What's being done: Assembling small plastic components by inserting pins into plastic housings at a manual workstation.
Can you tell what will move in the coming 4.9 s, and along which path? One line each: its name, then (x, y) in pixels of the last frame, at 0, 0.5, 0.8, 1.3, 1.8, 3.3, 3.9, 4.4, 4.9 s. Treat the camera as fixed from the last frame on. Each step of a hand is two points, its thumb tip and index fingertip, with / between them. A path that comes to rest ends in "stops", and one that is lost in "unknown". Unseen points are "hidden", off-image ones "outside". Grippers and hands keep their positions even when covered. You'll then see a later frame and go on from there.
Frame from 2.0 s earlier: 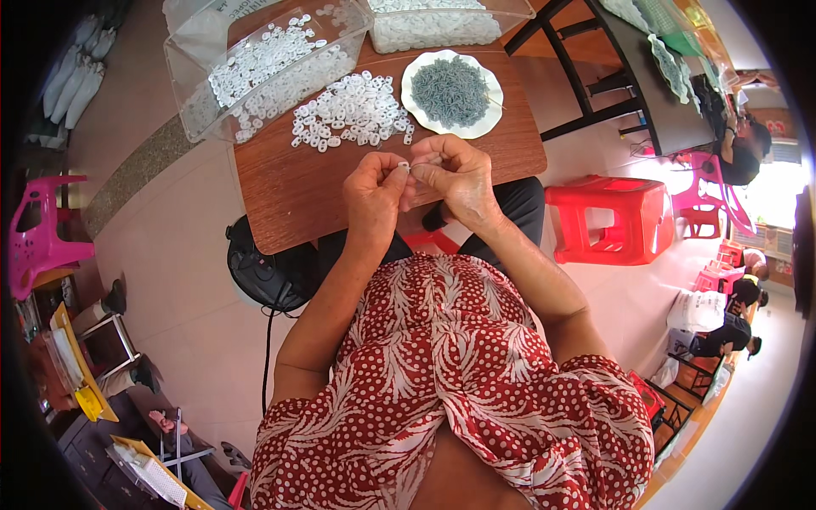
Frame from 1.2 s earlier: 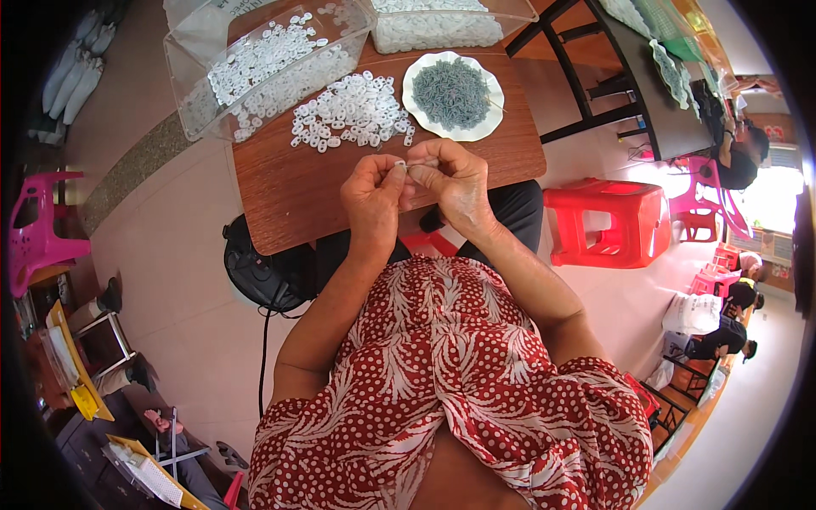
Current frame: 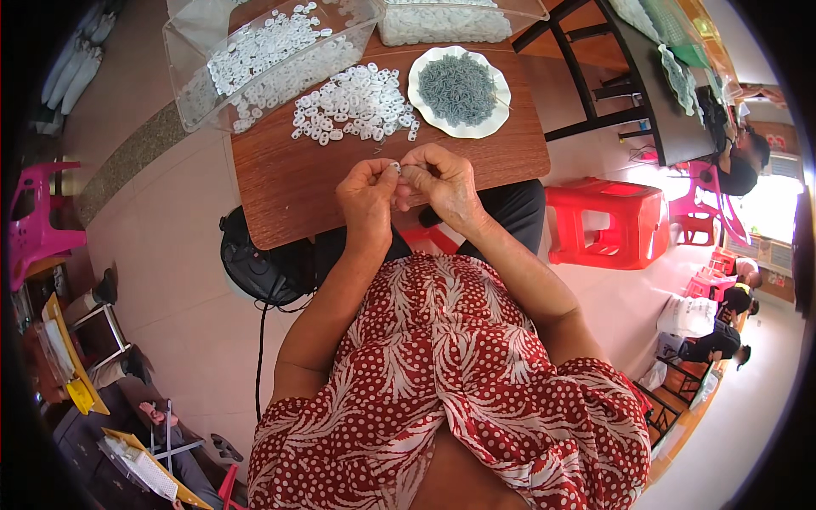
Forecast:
small white plastic housing: (395, 167) (381, 171) (355, 171) (347, 170) (345, 164) (400, 151) stops
left hand: (393, 166)/(396, 166) (378, 169)/(382, 170) (351, 171)/(355, 171) (344, 169)/(346, 168) (340, 162)/(343, 160) (398, 150)/(400, 147) (408, 155)/(406, 149) (407, 157)/(408, 151) (402, 157)/(403, 151)
right hand: (407, 170)/(405, 170) (394, 176)/(394, 171) (386, 138)/(385, 129) (366, 126)/(367, 121) (366, 126)/(372, 120) (421, 157)/(420, 143) (434, 144)/(430, 134) (428, 145)/(425, 135) (420, 149)/(418, 138)

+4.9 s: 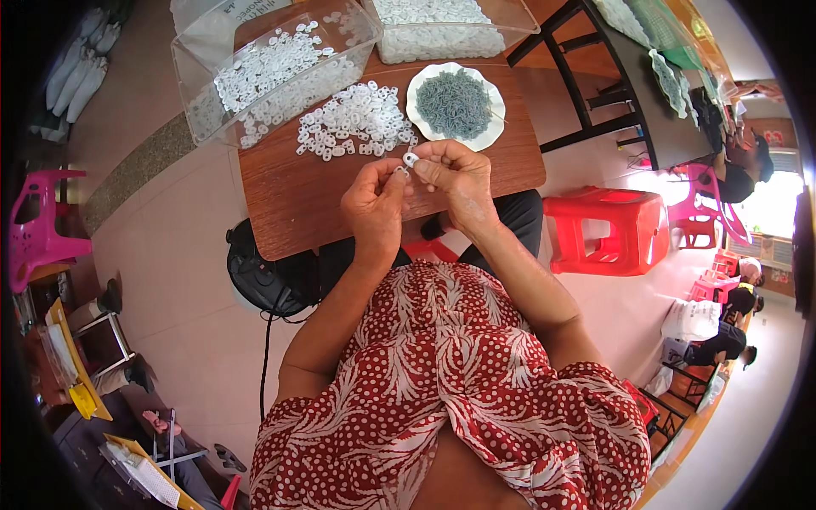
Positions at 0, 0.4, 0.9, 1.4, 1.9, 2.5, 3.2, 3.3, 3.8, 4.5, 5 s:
small white plastic housing: (400, 170) (402, 171) (402, 171) (404, 172) (404, 173) (406, 176) (406, 178) (406, 178) (403, 181) (405, 183) (396, 189)
white two-hole plastic cover: (409, 159) (408, 164) (403, 169) (404, 171) (404, 172) (406, 174) (406, 178) (406, 178) (403, 181) (405, 183) (396, 189)
left hand: (401, 172)/(402, 166) (402, 174)/(402, 166) (401, 175)/(397, 161) (401, 175)/(399, 160) (399, 173)/(399, 161) (400, 179)/(400, 161) (399, 182)/(400, 168) (400, 182)/(401, 168) (395, 185)/(397, 171) (395, 186)/(397, 173) (387, 191)/(390, 183)
right hand: (418, 163)/(416, 153) (417, 168)/(415, 158) (414, 171)/(409, 162) (409, 182)/(409, 171) (408, 190)/(410, 168) (411, 186)/(413, 166) (412, 188)/(411, 167) (412, 188)/(410, 167) (407, 195)/(408, 168) (406, 190)/(413, 169) (396, 195)/(400, 186)

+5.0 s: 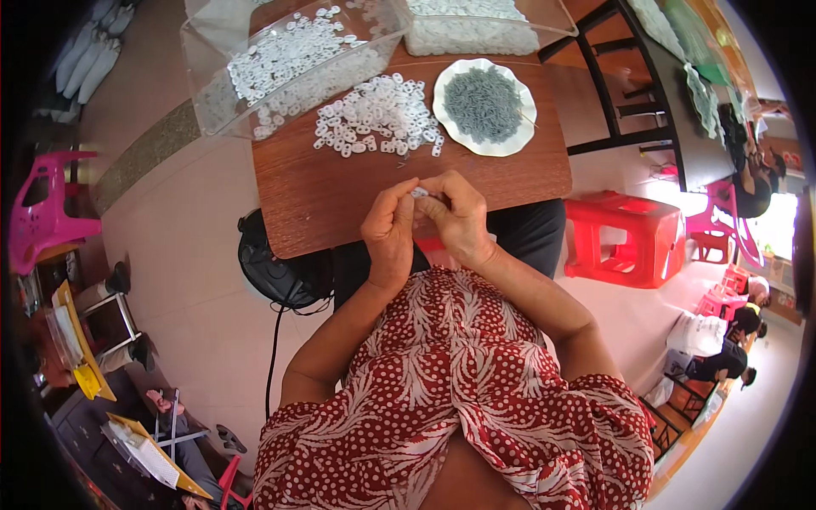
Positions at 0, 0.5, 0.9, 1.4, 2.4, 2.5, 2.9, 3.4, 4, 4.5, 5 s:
small white plastic housing: hidden hidden hidden hidden (373, 182) (374, 185) (381, 187) (396, 185) (408, 190) (410, 192) (409, 184)
thin gray pin: hidden hidden hidden hidden hidden hidden (395, 182) (406, 186) (417, 189) (418, 191) (416, 184)
left hand: (409, 195)/(413, 186) (351, 161)/(354, 146) (364, 145)/(368, 137) (366, 140)/(368, 140) (368, 178)/(370, 181) (371, 179)/(373, 183) (374, 178)/(376, 182) (395, 185)/(397, 176) (409, 191)/(412, 187) (413, 196)/(414, 192) (409, 186)/(413, 183)
right hand: (418, 200)/(423, 190) (492, 5)/outside (484, 3)/outside (421, 165)/(415, 160) (410, 169)/(407, 164) (409, 170)/(408, 166) (403, 181)/(407, 177) (414, 190)/(412, 180) (424, 191)/(424, 180) (425, 194)/(424, 185) (424, 187)/(425, 177)

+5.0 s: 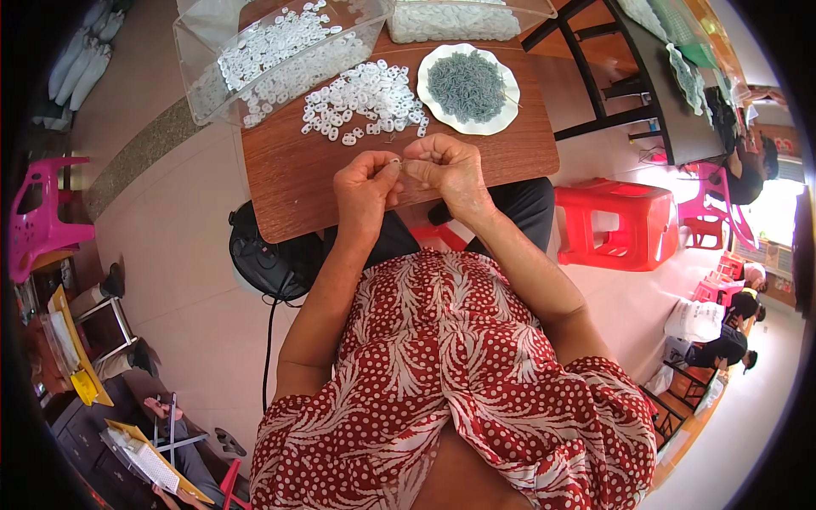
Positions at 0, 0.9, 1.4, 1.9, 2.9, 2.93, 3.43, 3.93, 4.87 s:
small white plastic housing: (395, 162) (360, 173) (328, 172) (309, 171) (302, 165) (303, 165) (323, 154) (408, 140) (424, 145)
left hand: (395, 164)/(400, 161) (361, 174)/(364, 173) (327, 171)/(330, 169) (306, 171)/(309, 169) (303, 161)/(305, 156) (303, 162)/(305, 158) (320, 154)/(322, 151) (406, 141)/(408, 139) (426, 145)/(427, 144)
right hand: (410, 164)/(410, 154) (378, 165)/(379, 161) (333, 136)/(346, 129) (340, 130)/(338, 126) (318, 130)/(320, 129) (319, 131)/(321, 129) (360, 119)/(360, 112) (439, 129)/(434, 128) (451, 136)/(447, 130)

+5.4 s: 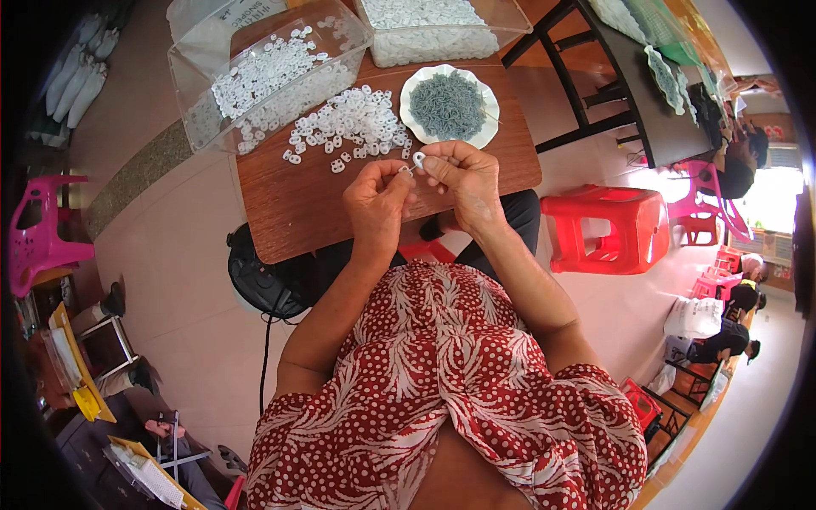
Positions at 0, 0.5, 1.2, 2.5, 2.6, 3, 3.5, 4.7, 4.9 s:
white two-hole plastic cover: (418, 158) (412, 166) (411, 171) (414, 171) (414, 170) (412, 173) (412, 178) (397, 178) (395, 178)
left hand: (405, 170)/(407, 168) (407, 173)/(408, 167) (408, 175)/(409, 159) (408, 174)/(409, 160) (408, 173)/(409, 160) (403, 172)/(404, 162) (401, 176)/(405, 169) (387, 182)/(390, 169) (385, 182)/(389, 172)
right hand: (427, 159)/(424, 152) (421, 166)/(416, 160) (423, 176)/(416, 163) (417, 184)/(418, 162) (417, 184)/(419, 163) (414, 187)/(417, 163) (413, 187)/(417, 164) (399, 186)/(403, 163) (397, 187)/(400, 166)

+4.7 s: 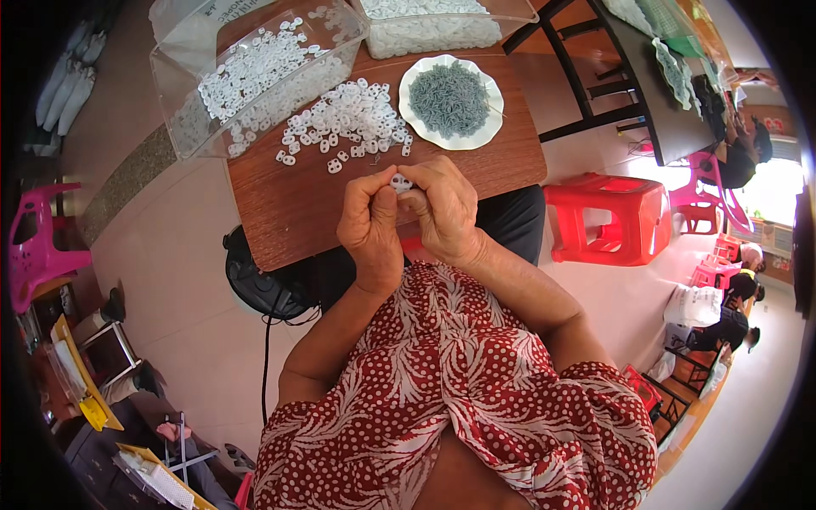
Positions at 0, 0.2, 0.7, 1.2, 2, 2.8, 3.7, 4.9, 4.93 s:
small white plastic housing: hidden hidden hidden hidden hidden (380, 178) (399, 179) (399, 194) (399, 195)
thin gray pin: hidden hidden hidden hidden hidden (396, 175) (407, 182) (406, 193) (406, 194)
left hand: (390, 188)/(392, 173) (388, 188)/(391, 176) (368, 186)/(370, 173) (281, 151)/(277, 142) (286, 171)/(281, 168) (380, 177)/(382, 177) (400, 179)/(401, 180) (398, 193)/(402, 189) (398, 194)/(402, 189)
right hand: (402, 191)/(407, 167) (400, 191)/(403, 170) (405, 177)/(406, 164) outside (385, 170)/(382, 165) (404, 177)/(401, 170) (416, 184)/(412, 179) (414, 195)/(411, 190) (414, 196)/(411, 191)

